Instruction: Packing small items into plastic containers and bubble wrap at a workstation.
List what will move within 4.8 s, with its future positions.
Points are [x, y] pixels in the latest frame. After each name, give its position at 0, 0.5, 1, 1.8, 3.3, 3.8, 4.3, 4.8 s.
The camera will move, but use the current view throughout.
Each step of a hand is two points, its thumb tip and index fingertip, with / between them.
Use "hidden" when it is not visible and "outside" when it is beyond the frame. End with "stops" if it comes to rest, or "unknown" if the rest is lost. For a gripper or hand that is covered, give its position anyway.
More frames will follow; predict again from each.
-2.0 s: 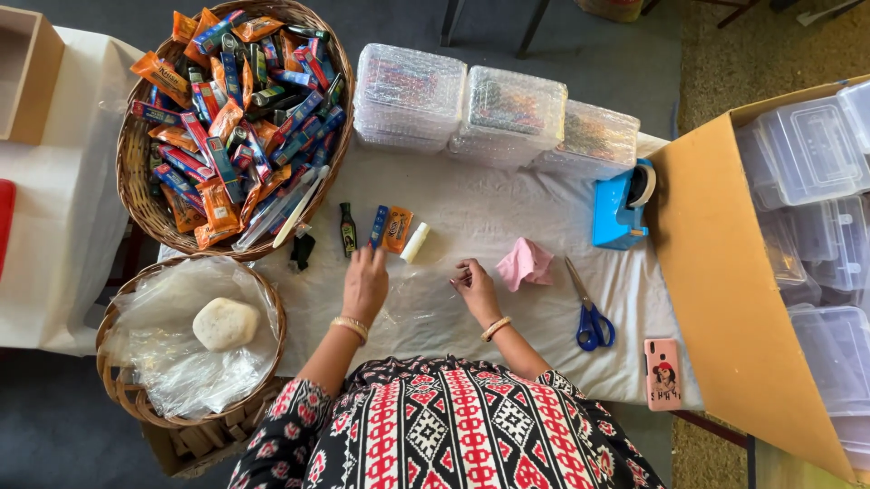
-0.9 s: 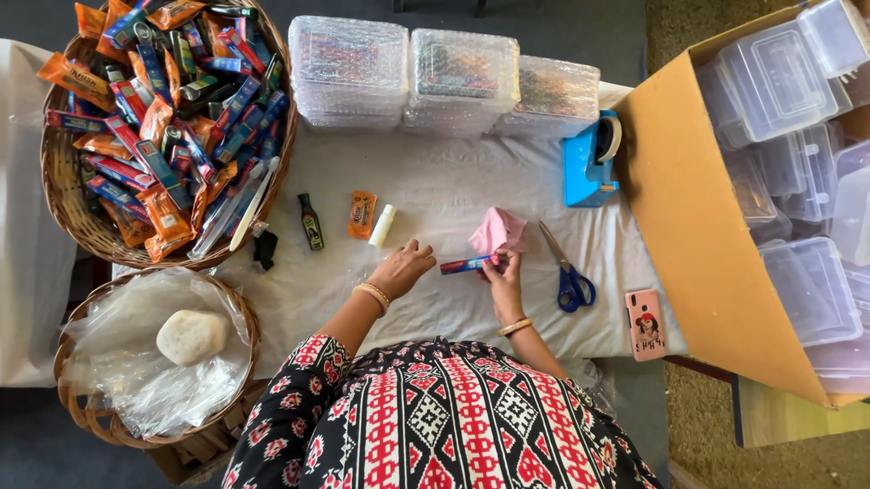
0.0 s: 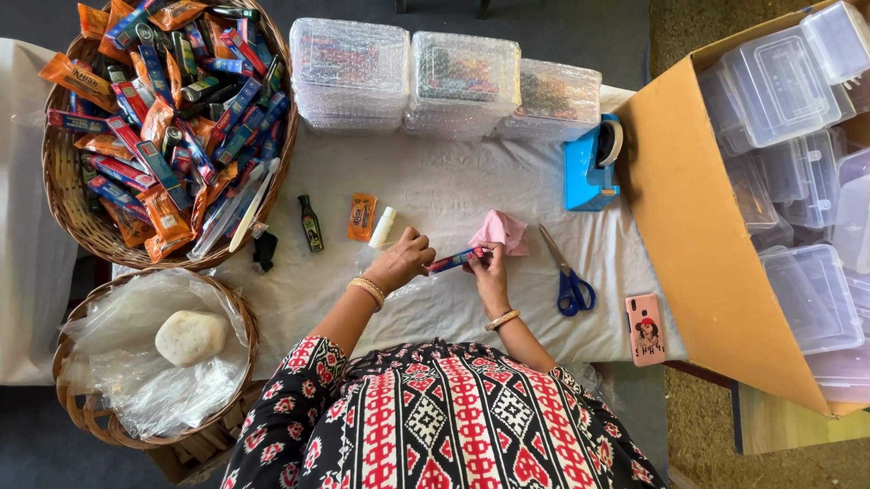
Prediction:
blue and red toothpaste box: [455, 259] [429, 269] [394, 278] [377, 272] stops
small dark bottle with green label: [310, 224] [310, 224] [310, 224] [310, 224] [305, 215] [427, 265] [419, 252] [381, 259]
small clear plastic bag: [405, 278] [408, 271] [387, 263] [375, 254] [366, 258] [374, 264] stops
left hand: [430, 275]/[428, 262] [432, 261]/[433, 243] [355, 267]/[339, 249] [346, 241]/[343, 242] [317, 234]/[296, 219] [379, 281]/[376, 258] [365, 284]/[359, 247] [366, 285]/[352, 247]
right hand: [471, 254]/[479, 243] [440, 264]/[437, 260] [416, 279]/[421, 271] [397, 276]/[393, 227] [423, 221]/[424, 210] [441, 256]/[442, 250] [437, 242]/[437, 238] [409, 251]/[406, 242]

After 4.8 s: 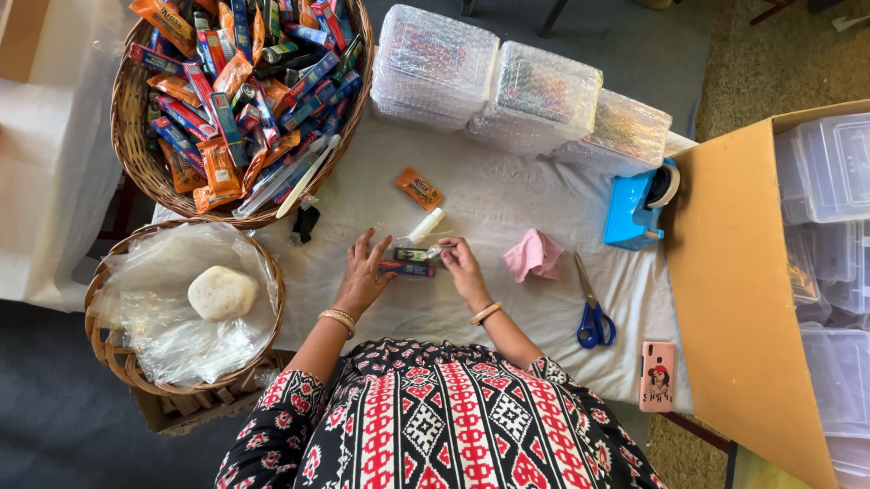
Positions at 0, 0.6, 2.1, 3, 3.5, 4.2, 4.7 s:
small white bottle: [426, 225] [426, 225] [431, 241] [401, 236] stops
orange sachet: [419, 189] [419, 189] [419, 189] [419, 189] [419, 189] [468, 240] [427, 234]
right hand: [443, 252]/[441, 242] [434, 247]/[443, 231] [449, 247]/[450, 235] [438, 231]/[432, 226] [444, 194]/[448, 182] [483, 248]/[484, 245] [440, 235]/[437, 231]

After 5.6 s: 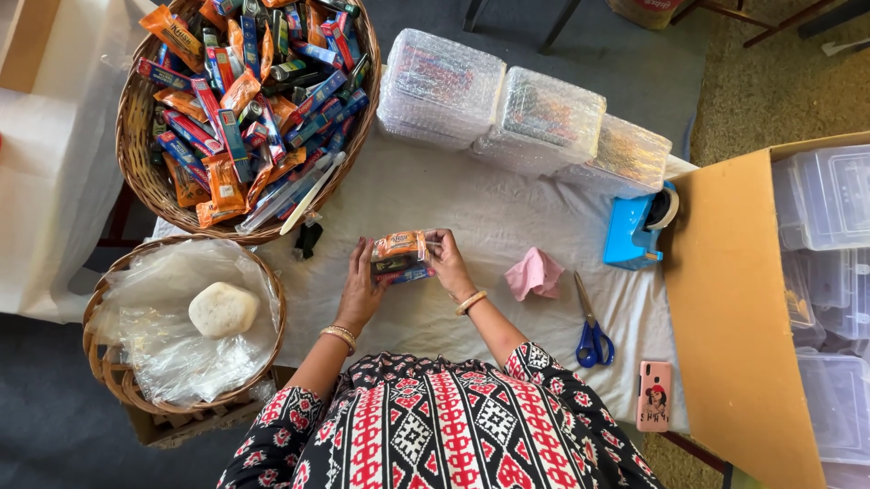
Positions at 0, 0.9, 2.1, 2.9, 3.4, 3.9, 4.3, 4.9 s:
blue and red toothpaste box: [406, 274] [407, 278] [415, 274] [422, 270] [422, 271] [428, 269] [395, 270] [395, 270]
orange sachet: [400, 246] [398, 247] [406, 237] [414, 236] [415, 236] [407, 236] [396, 238] [396, 238]
left hand: [390, 279]/[370, 238] [388, 283]/[379, 241] [416, 282]/[411, 241] [417, 282]/[416, 241] [418, 283]/[418, 241] [429, 300]/[437, 263] [406, 348]/[422, 318] [437, 311]/[449, 296]
right hand: [420, 251]/[427, 235] [413, 248]/[416, 245] [424, 238]/[428, 237] [439, 258]/[447, 245] [440, 256]/[446, 247] [483, 292]/[488, 286] [509, 320]/[514, 312] [558, 299]/[568, 292]

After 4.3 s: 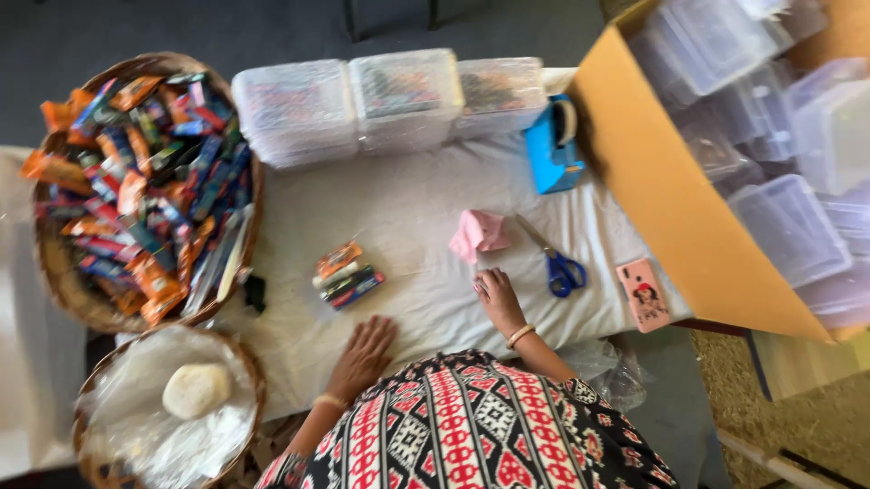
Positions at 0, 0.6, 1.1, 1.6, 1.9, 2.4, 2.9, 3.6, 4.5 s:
pink cloth: [478, 235] [493, 235] [593, 278] [562, 291] [568, 293] [581, 296] [741, 298] [781, 194] [810, 193]
clear hinged plastic container: [790, 228] [790, 228] [790, 228] [791, 225] [825, 208] [814, 144] [806, 151] [778, 117] [738, 109]
left hand: [393, 356]/[394, 323] [407, 310]/[411, 292] [647, 213]/[662, 205] [765, 208]/[741, 180] [807, 198]/[777, 166] [747, 135]/[736, 134] [732, 138]/[737, 139] [702, 117]/[696, 122] [657, 110]/[669, 101]
right hand: [477, 288]/[477, 278] [516, 248]/[521, 236] [599, 294]/[602, 293] [572, 301]/[593, 287] [579, 306]/[598, 284] [599, 298]/[604, 286] [772, 299]/[736, 308] [786, 196]/[823, 176] [809, 198]/[842, 193]

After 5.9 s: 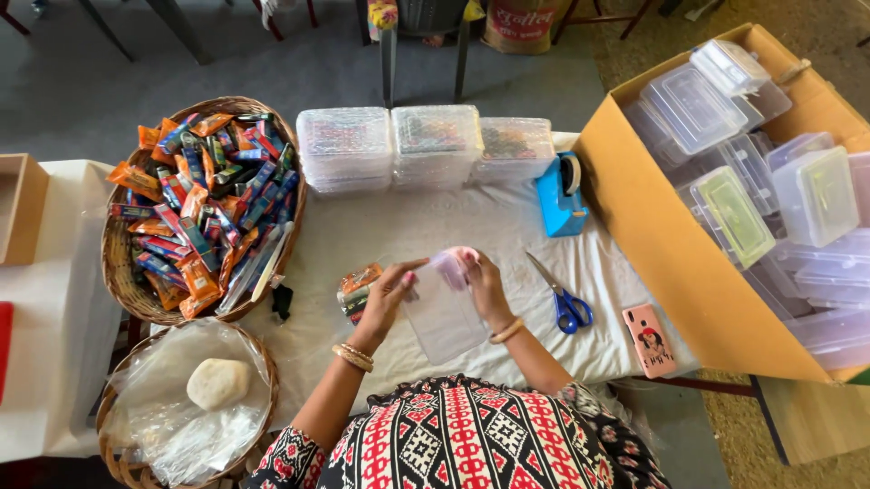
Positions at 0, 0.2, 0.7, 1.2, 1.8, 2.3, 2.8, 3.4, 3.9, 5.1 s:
small dark bottle with green label: [363, 303] [363, 303] [363, 303] [363, 303] [363, 303] [363, 303] [363, 303] [363, 303] [363, 303] [370, 318]
small white bottle: [359, 294] [359, 294] [359, 294] [359, 294] [359, 294] [359, 294] [359, 294] [359, 294] [359, 294] [372, 307]
small clear plastic bag: [359, 292] [359, 292] [359, 292] [359, 292] [359, 292] [359, 292] [359, 292] [359, 292] [359, 292] [372, 308]
pink cloth: [455, 266] [439, 302] [443, 270] [462, 263] [482, 264] [461, 309] [525, 272] stops
clear hinged plastic container: [443, 310] [423, 305] [428, 298] [440, 275] [419, 289] [410, 312] [452, 323] [439, 255] [435, 249] [435, 249]
left hand: [414, 276]/[425, 263] [401, 260]/[405, 252] [450, 301]/[406, 240] [363, 269]/[376, 257] [380, 287]/[393, 277] [383, 303]/[399, 299] [433, 321]/[431, 307] [355, 326]/[345, 307] [350, 316]/[330, 294] [352, 316]/[340, 304]
right hand: [463, 261]/[454, 264] [466, 280]/[432, 284] [456, 270]/[433, 252] [497, 256]/[458, 243] [473, 263]/[480, 251] [463, 306]/[456, 300] [485, 302]/[480, 300] [472, 217]/[469, 216] [463, 206]/[475, 190] [398, 312]/[404, 311]

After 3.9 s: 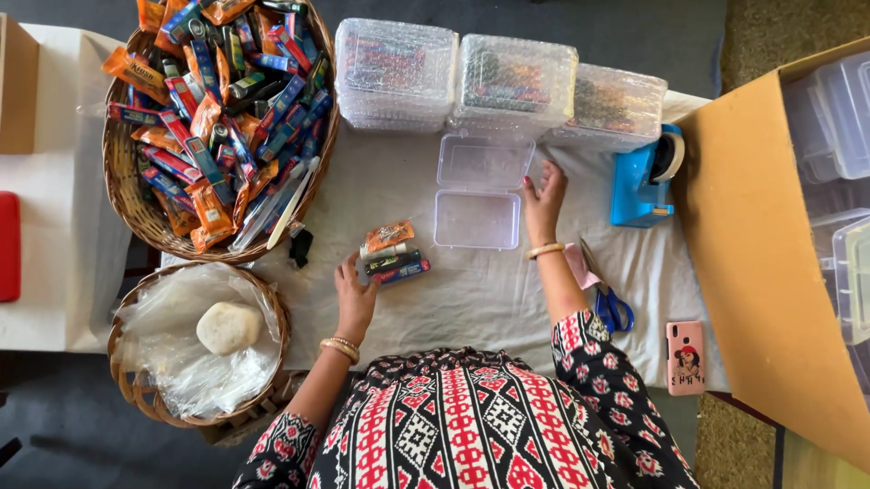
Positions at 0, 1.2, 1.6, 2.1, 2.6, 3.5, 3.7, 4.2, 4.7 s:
blue and red toothpaste box: [401, 272] [403, 296] [476, 253] [490, 242] stops
small dark bottle with green label: [394, 261] [397, 287] [473, 242] [491, 232] stops
small white bottle: [386, 251] [401, 275] [473, 231] [495, 224] [491, 222] hidden hidden hidden hidden
orange sachet: [389, 235] [397, 260] [479, 218] [492, 212] stops
small clear plastic bag: [393, 253] [401, 275] [478, 233] [493, 226] stops
left hand: [375, 280]/[356, 252] [377, 279]/[365, 264] [451, 222]/[451, 206] [468, 237]/[471, 222] [468, 245]/[470, 235] [464, 248]/[465, 212] [460, 272]/[464, 243] [449, 255]/[461, 244] [448, 255]/[461, 239]
right hand: [524, 178]/[544, 160] [428, 285]/[434, 285] [505, 255]/[510, 259] [504, 240]/[517, 240] [505, 243]/[509, 236] [546, 252]/[547, 247] [534, 262]/[539, 250] [506, 262]/[510, 251] [506, 256]/[505, 242]

